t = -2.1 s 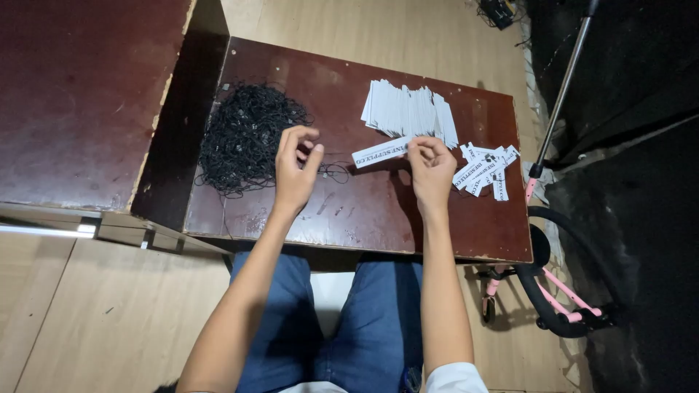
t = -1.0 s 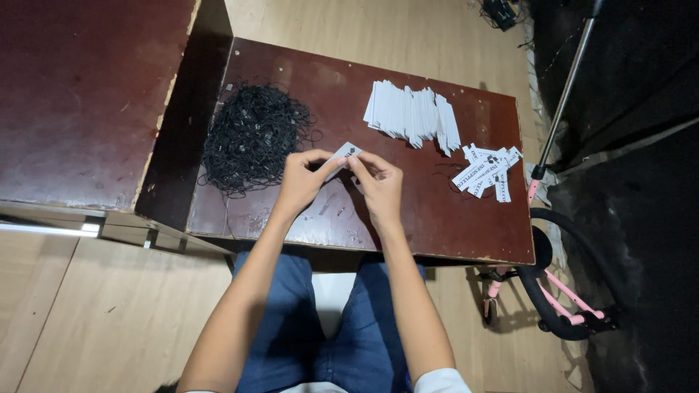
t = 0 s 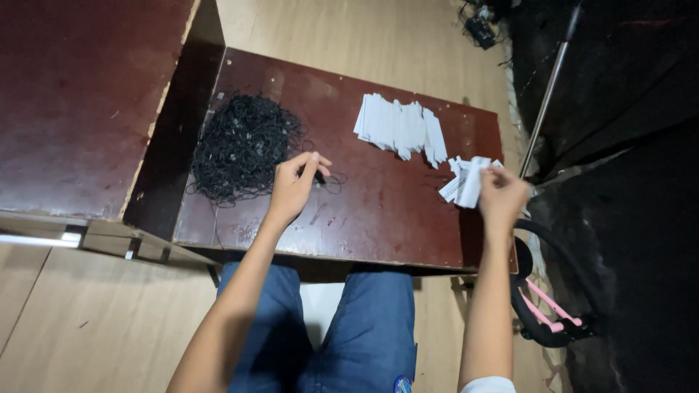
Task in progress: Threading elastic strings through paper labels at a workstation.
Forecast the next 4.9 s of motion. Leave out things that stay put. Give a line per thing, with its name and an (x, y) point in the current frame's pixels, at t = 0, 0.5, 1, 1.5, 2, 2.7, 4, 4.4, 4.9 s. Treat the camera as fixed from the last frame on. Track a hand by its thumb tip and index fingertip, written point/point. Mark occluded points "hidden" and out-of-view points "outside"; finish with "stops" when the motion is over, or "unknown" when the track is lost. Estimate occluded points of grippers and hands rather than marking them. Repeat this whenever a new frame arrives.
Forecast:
white printed paper label: hidden hidden hidden hidden hidden hidden (362, 166) (327, 173) (324, 164)
left hand: (316, 155)/(331, 166) (315, 156)/(331, 167) (315, 155)/(330, 167) (316, 156)/(331, 167) (317, 156)/(330, 166) (317, 157)/(330, 167) (307, 150)/(321, 146) (336, 172)/(338, 160) (325, 158)/(319, 153)
right hand: (484, 172)/(487, 167) (471, 177)/(472, 175) (399, 164)/(409, 155) (403, 159)/(405, 157) (404, 159)/(405, 157) (408, 155)/(408, 153) (386, 174)/(387, 173) (347, 173)/(346, 166) (332, 192)/(333, 183)

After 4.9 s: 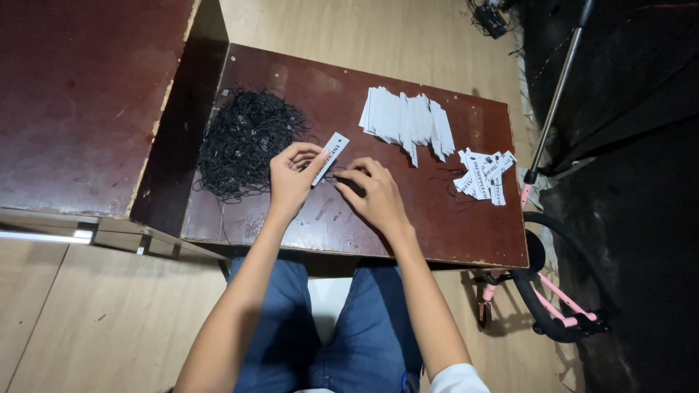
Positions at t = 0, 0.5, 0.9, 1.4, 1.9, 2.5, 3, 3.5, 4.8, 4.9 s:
white printed paper label: (329, 158) (326, 156) (324, 152) (320, 151) (324, 153) (328, 161) (332, 167) (336, 191) (341, 216) (344, 216)
black elastic string: (333, 178) (337, 172) (360, 185) (381, 183) (349, 181) (350, 176) (350, 173) (342, 168) (343, 177) (345, 175)
left hand: (329, 152)/(323, 147) (326, 151)/(320, 147) (323, 151)/(317, 146) (321, 150)/(315, 142) (327, 155)/(326, 140) (334, 161)/(336, 149) (337, 168)/(345, 155) (338, 160)/(349, 167) (314, 146)/(317, 144) (311, 144)/(315, 142)
right hand: (337, 186)/(338, 177) (349, 173)/(348, 170) (390, 183)/(390, 181) (428, 194)/(424, 188) (356, 190)/(357, 184) (358, 170)/(359, 171) (353, 166)/(354, 166) (350, 169)/(354, 167) (363, 194)/(361, 189) (367, 196)/(364, 190)

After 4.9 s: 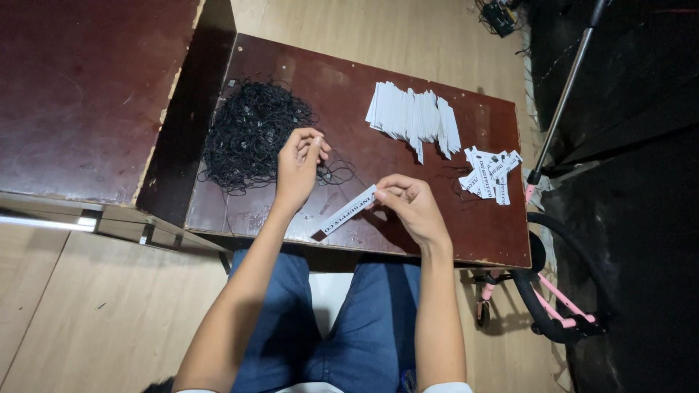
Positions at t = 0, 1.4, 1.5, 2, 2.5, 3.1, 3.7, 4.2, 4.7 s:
white printed paper label: (349, 211) (418, 176) (434, 184) (478, 180) (475, 179) hidden hidden hidden hidden
white printed paper label: hidden hidden hidden hidden hidden (427, 149) (350, 181) (330, 155) (327, 149)
black elastic string: (351, 169) (369, 172) (389, 175) (448, 171) (447, 171) hidden hidden hidden hidden
left hand: (317, 138)/(321, 136) (314, 144)/(324, 148) (315, 143)/(325, 148) (318, 144)/(326, 149) (318, 144)/(327, 149) (318, 144)/(328, 149) (343, 154)/(344, 146) (333, 147)/(332, 141) (330, 146)/(329, 139)
right hand: (373, 191)/(370, 185) (443, 169)/(446, 165) (457, 176)/(460, 170) (498, 166)/(498, 162) (485, 164)/(485, 158) (432, 165)/(431, 160) (366, 172)/(366, 157) (356, 164)/(356, 154) (363, 166)/(363, 166)

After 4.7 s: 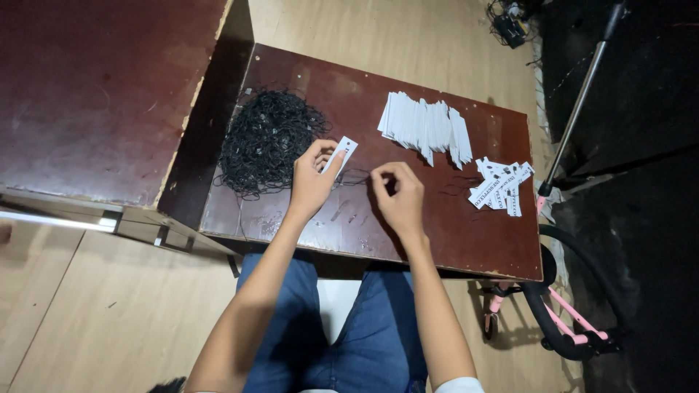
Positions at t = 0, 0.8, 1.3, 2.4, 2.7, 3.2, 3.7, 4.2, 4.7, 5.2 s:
white printed paper label: (340, 157) (340, 157) (340, 157) (343, 162) (344, 162) (348, 166) (350, 171) (353, 172) (348, 187) (353, 196)
black elastic string: (358, 177) (399, 190) (402, 204) (361, 188) (357, 195) (360, 195) (359, 195) (357, 196) (359, 200) (365, 196)
left hand: (343, 154)/(341, 147) (342, 154)/(341, 147) (343, 154)/(342, 148) (347, 159)/(347, 153) (352, 160)/(350, 154) (355, 165)/(354, 159) (356, 172)/(358, 164) (359, 176)/(360, 168) (345, 168)/(365, 154) (366, 182)/(370, 172)
right hand: (375, 174)/(374, 174) (419, 191)/(410, 177) (428, 216)/(426, 205) (368, 170)/(370, 166) (367, 172)/(372, 157) (373, 168)/(374, 162) (373, 168)/(374, 163) (368, 169)/(371, 161) (367, 176)/(375, 170) (368, 177)/(370, 167)

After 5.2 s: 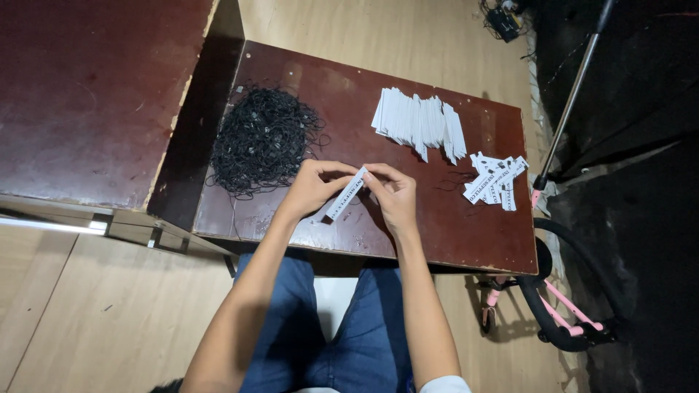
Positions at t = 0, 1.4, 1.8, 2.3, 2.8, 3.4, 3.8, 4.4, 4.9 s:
white printed paper label: (347, 193) (402, 155) (431, 166) (469, 188) (477, 181) stops
black elastic string: (359, 193) (368, 159) (384, 165) (455, 177) (452, 179) (452, 180) hidden hidden hidden
black elastic string: hidden (355, 174) (355, 174) (355, 174) (361, 177) (361, 178) (362, 171) (363, 181) (351, 191)
left hand: (360, 179)/(365, 169) (321, 144)/(324, 143) (332, 153)/(335, 146) (329, 150)/(338, 151) (350, 185)/(363, 168) (350, 177)/(358, 169) (341, 167)/(344, 167) (362, 184)/(372, 166) (354, 168)/(360, 154)
right hand: (362, 175)/(364, 164) (426, 167)/(426, 166) (455, 167)/(459, 162) (490, 174)/(493, 168) (491, 170)/(492, 167) (356, 185)/(368, 182) (385, 162)/(383, 160) (365, 183)/(364, 179) (365, 210)/(366, 209)

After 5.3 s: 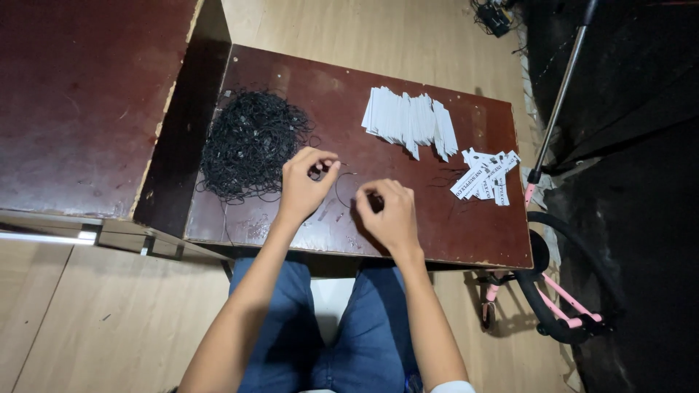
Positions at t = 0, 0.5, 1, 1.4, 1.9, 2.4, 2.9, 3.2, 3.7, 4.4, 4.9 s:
white printed paper label: hidden hidden hidden (416, 142) (428, 156) (373, 179) (370, 189) (368, 191) (362, 189) (348, 173) (344, 169)
black elastic string: (337, 188) (344, 201) (357, 202) (358, 201) (356, 200) (349, 189) (357, 193) (357, 194) (356, 194) (378, 178) (387, 178)
left hand: (337, 164)/(338, 157) (349, 176)/(354, 173) (345, 171)/(350, 168) (347, 173)/(353, 168) (346, 168)/(354, 165) (349, 169)/(354, 166) (362, 165)/(365, 164) (364, 168)/(367, 165) (367, 175)/(371, 174) (353, 167)/(359, 160) (350, 165)/(354, 157)
right hand: (359, 195)/(358, 195) (355, 175)/(355, 172) (419, 159)/(425, 147) (413, 157)/(417, 153) (435, 162)/(439, 161) (381, 171)/(391, 155) (371, 178)/(376, 165) (370, 180)/(376, 168) (369, 178)/(370, 172) (417, 165)/(415, 167) (444, 165)/(446, 171)

